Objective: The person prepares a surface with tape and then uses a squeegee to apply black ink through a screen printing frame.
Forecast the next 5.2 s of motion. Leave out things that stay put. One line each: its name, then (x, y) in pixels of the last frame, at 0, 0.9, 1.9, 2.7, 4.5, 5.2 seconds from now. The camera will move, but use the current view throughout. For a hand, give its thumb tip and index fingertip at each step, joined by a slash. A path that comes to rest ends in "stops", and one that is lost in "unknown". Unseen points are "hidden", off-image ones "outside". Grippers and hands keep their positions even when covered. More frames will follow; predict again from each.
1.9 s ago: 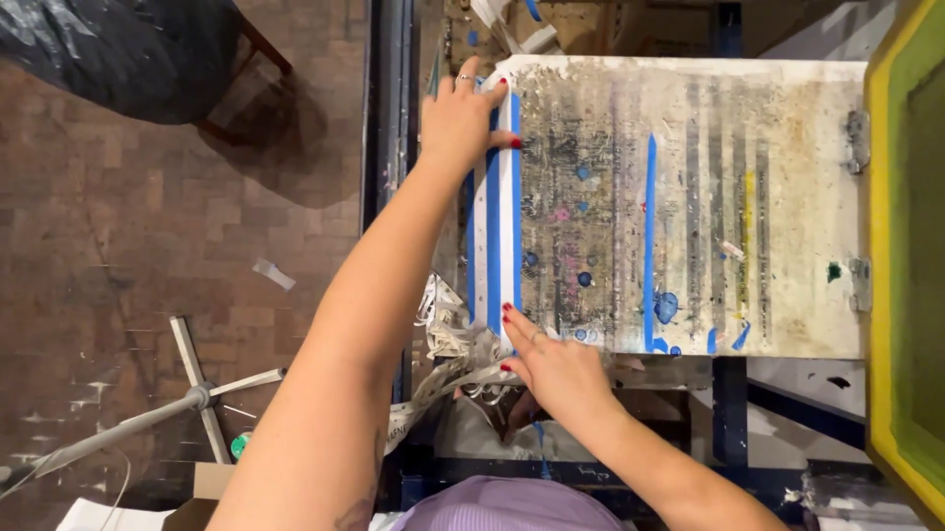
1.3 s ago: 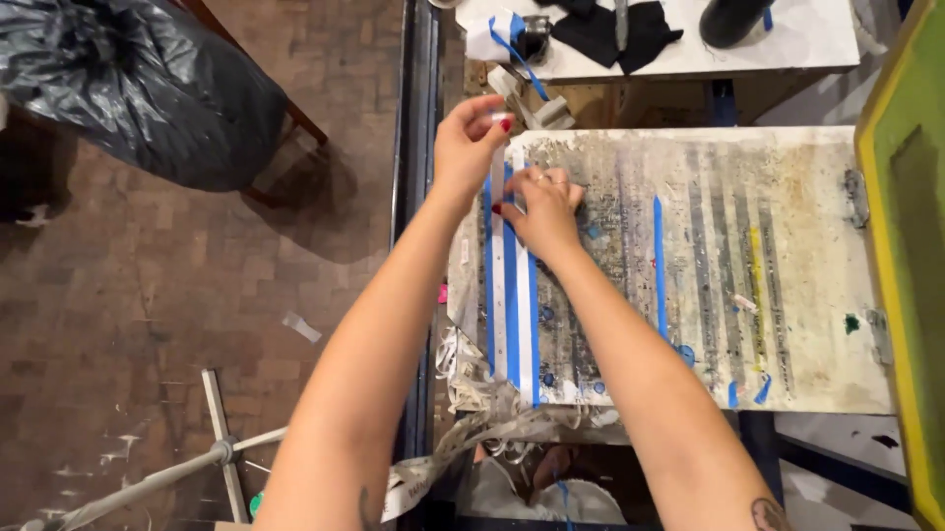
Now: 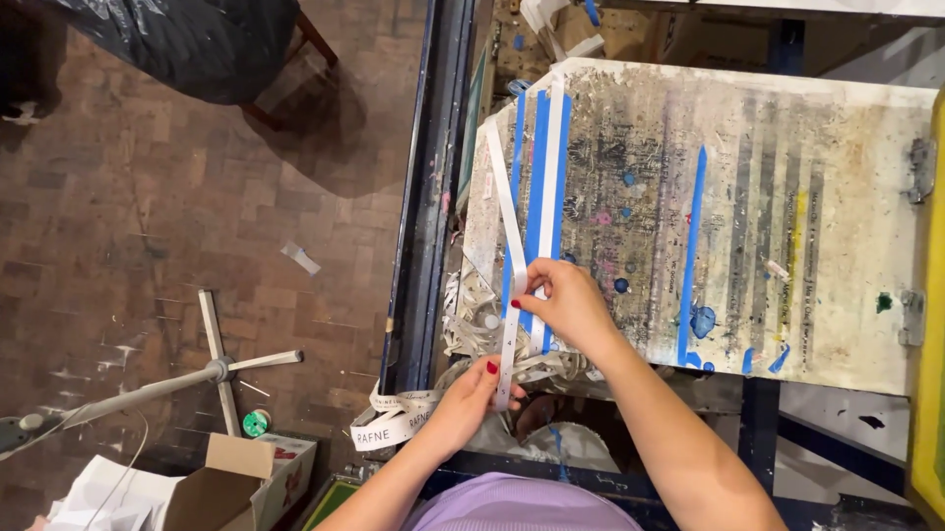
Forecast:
white ribbon strip: (515, 251) (513, 250) (528, 193) (528, 202) hidden hidden
screen printing frame with green and yellow mesh: (932, 302) (932, 302) (932, 302) (932, 302) (681, 260) (670, 299)
left hand: (496, 365)/(515, 365) (498, 365)/(505, 351) (541, 89)/(527, 19) (545, 91)/(540, 88) (285, 359)/(286, 321) (394, 331)/(407, 303)
right hand: (513, 299)/(520, 296) (513, 302)/(521, 295) (516, 307)/(545, 233) (528, 307)/(516, 248) (763, 449)/(636, 472) (730, 526)/(703, 510)

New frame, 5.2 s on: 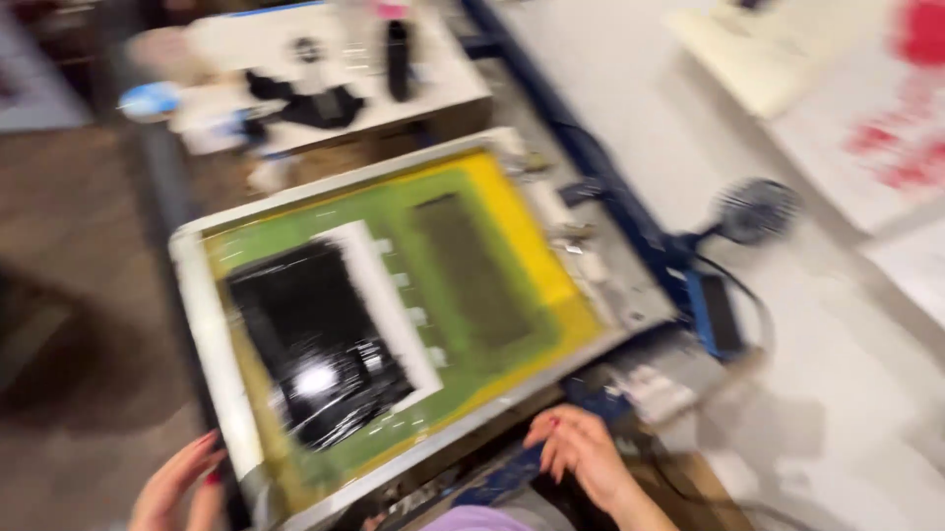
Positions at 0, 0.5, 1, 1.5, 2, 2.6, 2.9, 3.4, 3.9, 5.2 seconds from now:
metal squeegee: (647, 389) (660, 374) (634, 319) (275, 233) (290, 262) (354, 369) (350, 370) (283, 249) (326, 319) (262, 236)
left hand: (219, 476)/(219, 439) (283, 384)/(294, 349) unknown
right hand: (555, 423)/(539, 428) (686, 384)/(683, 396) (649, 328)/(638, 328) (299, 246)/(287, 225) (292, 274)/(298, 245) (354, 385)/(362, 351) (354, 379)/(355, 345) (289, 262)/(286, 234) (332, 333)/(333, 304) (290, 251)/(295, 225)

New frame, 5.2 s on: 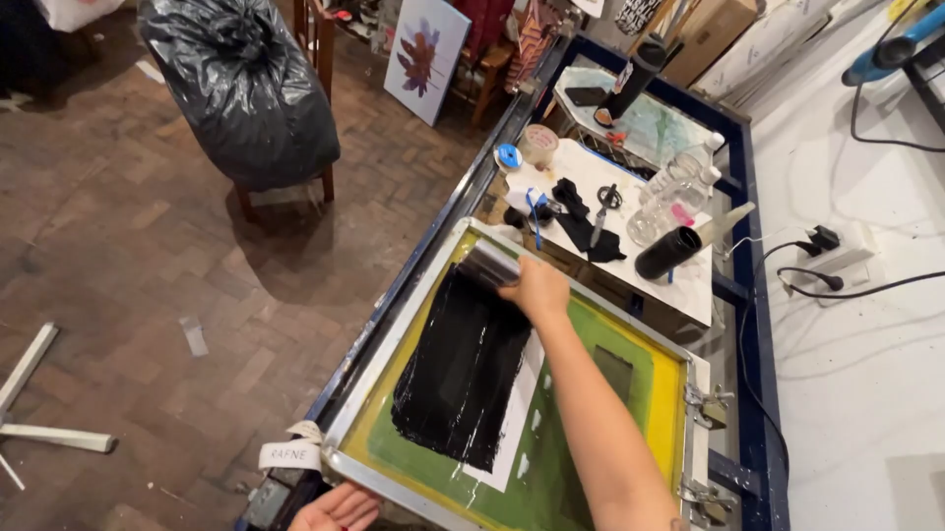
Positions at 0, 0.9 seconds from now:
metal squeegee: (495, 268) (441, 443)
right hand: (501, 292)/(520, 282) (496, 446)/(479, 446)

